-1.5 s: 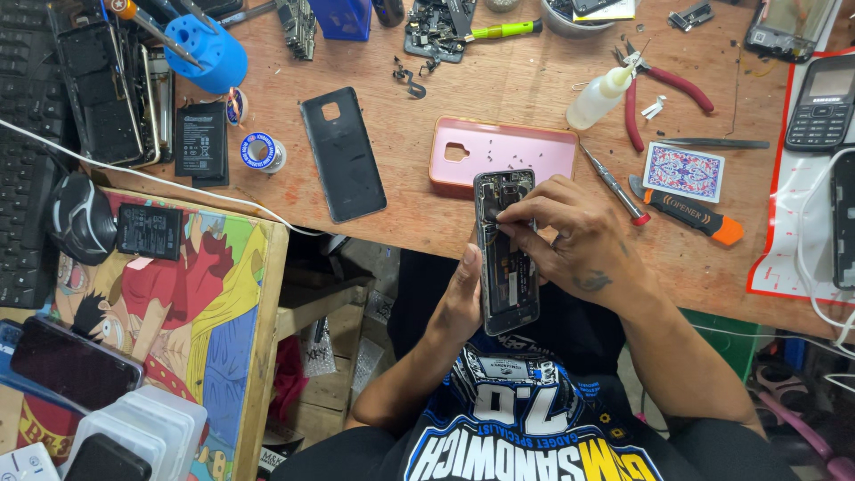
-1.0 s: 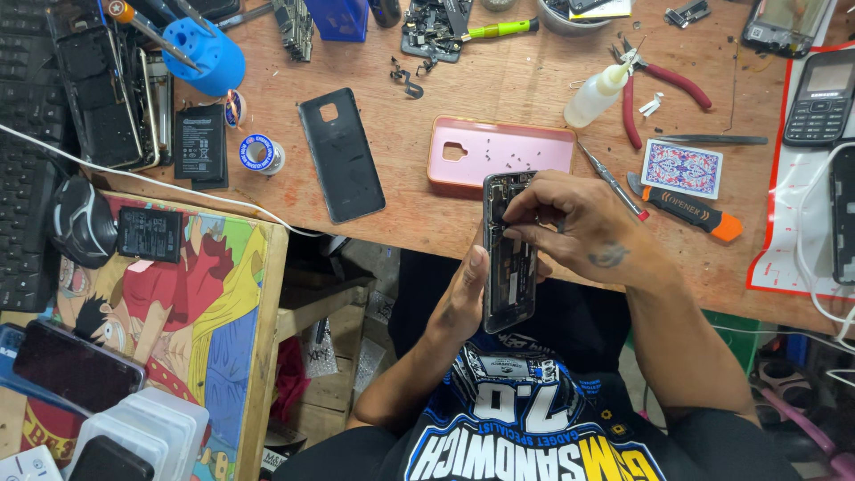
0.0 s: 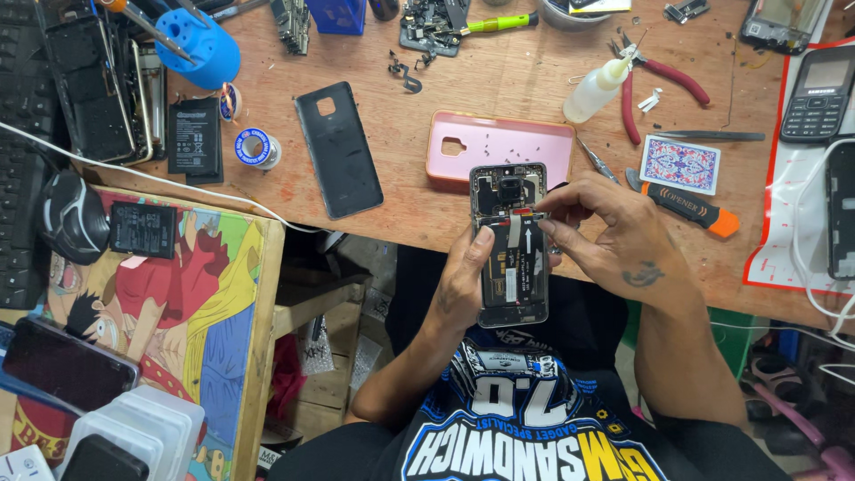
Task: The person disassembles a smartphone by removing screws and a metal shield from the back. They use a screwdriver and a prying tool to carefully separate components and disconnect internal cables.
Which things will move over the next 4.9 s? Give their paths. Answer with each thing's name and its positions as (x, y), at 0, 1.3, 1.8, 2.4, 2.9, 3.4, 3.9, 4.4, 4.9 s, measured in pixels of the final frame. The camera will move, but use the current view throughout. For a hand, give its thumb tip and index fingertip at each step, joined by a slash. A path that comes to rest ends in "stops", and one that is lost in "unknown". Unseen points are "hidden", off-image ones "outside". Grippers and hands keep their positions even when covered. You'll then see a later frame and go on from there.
opened smartphone with exposed internals: (510, 244) (495, 216) (492, 211) (494, 208) (500, 219) (502, 230) (505, 236) stops
left hand: (482, 228)/(529, 216) (452, 205)/(508, 191) (451, 206)/(498, 189) (448, 206)/(491, 191) (461, 212)/(503, 197) (465, 220)/(515, 201) (475, 226)/(525, 227) stops
right hand: (542, 228)/(542, 206) (541, 229)/(544, 204) (544, 228)/(546, 202) (540, 228)/(545, 204) (530, 209)/(534, 192) (522, 207)/(521, 189) (519, 219)/(519, 199) (527, 226)/(529, 207) (518, 233)/(507, 208)

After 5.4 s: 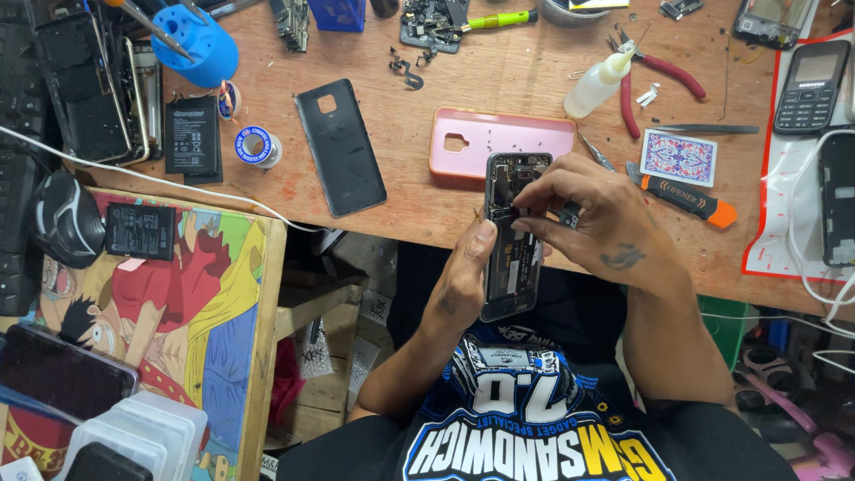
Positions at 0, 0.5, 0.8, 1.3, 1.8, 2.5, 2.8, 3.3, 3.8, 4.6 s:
left hand: (484, 223)/(534, 221) (484, 227)/(530, 225) (480, 231)/(526, 205) (482, 235)/(532, 223) (488, 233)/(536, 232) (483, 236)/(536, 230) (481, 236)/(535, 229) (478, 234)/(534, 231) (506, 248)/(525, 215) (528, 258)/(520, 221)
right hand: (518, 227)/(522, 203) (523, 228)/(528, 214) (551, 217)/(554, 194) (537, 231)/(534, 208) (542, 237)/(547, 214) (541, 235)/(543, 212) (541, 237)/(542, 214) (541, 236)/(544, 215) (550, 241)/(548, 207) (540, 247)/(551, 236)

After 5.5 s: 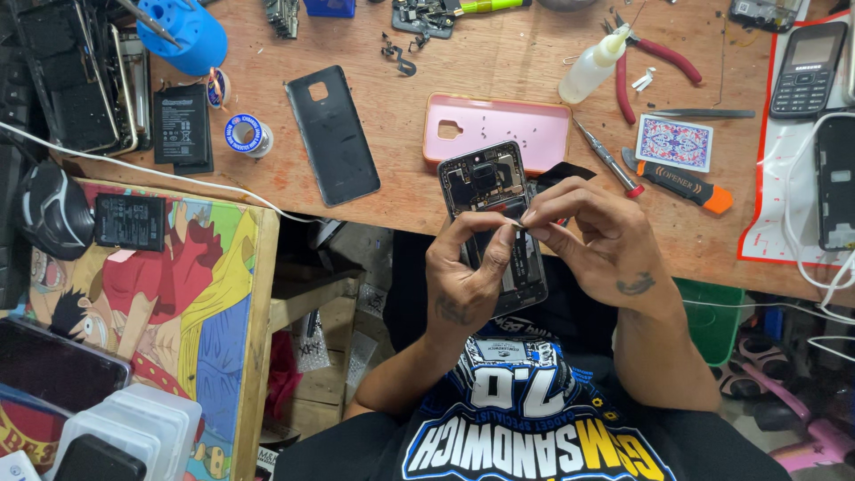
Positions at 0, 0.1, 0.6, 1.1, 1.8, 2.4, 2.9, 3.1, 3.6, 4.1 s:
left hand: (510, 232)/(511, 227) (511, 231)/(512, 226) (509, 227)/(506, 203) (503, 223)/(507, 201) (506, 225)/(509, 198) (506, 224)/(511, 196) (508, 219)/(513, 200) (508, 211)/(515, 200) (499, 202)/(510, 198) (500, 201)/(508, 199)
right hand: (535, 236)/(534, 221) (535, 233)/(536, 219) (522, 214)/(525, 197) (515, 213)/(515, 192) (515, 212)/(517, 198) (515, 220)/(517, 203) (517, 213)/(530, 203) (514, 211)/(527, 200) (513, 200)/(522, 194) (518, 200)/(524, 197)

